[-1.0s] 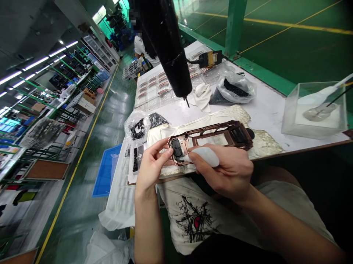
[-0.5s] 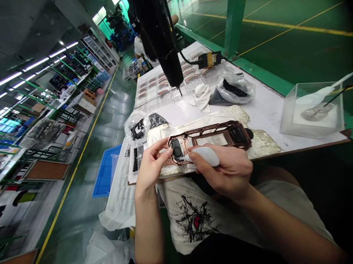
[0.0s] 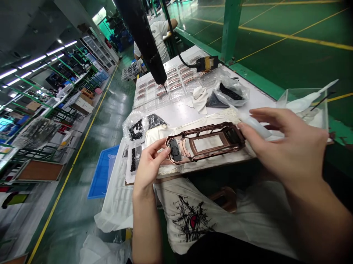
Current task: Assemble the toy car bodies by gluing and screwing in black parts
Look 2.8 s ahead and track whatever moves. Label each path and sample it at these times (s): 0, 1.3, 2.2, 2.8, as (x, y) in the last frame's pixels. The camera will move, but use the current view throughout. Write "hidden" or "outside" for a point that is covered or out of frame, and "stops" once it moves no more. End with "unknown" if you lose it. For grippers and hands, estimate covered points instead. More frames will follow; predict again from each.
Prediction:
thin black applicator stick: (319, 103) hidden (187, 156) outside

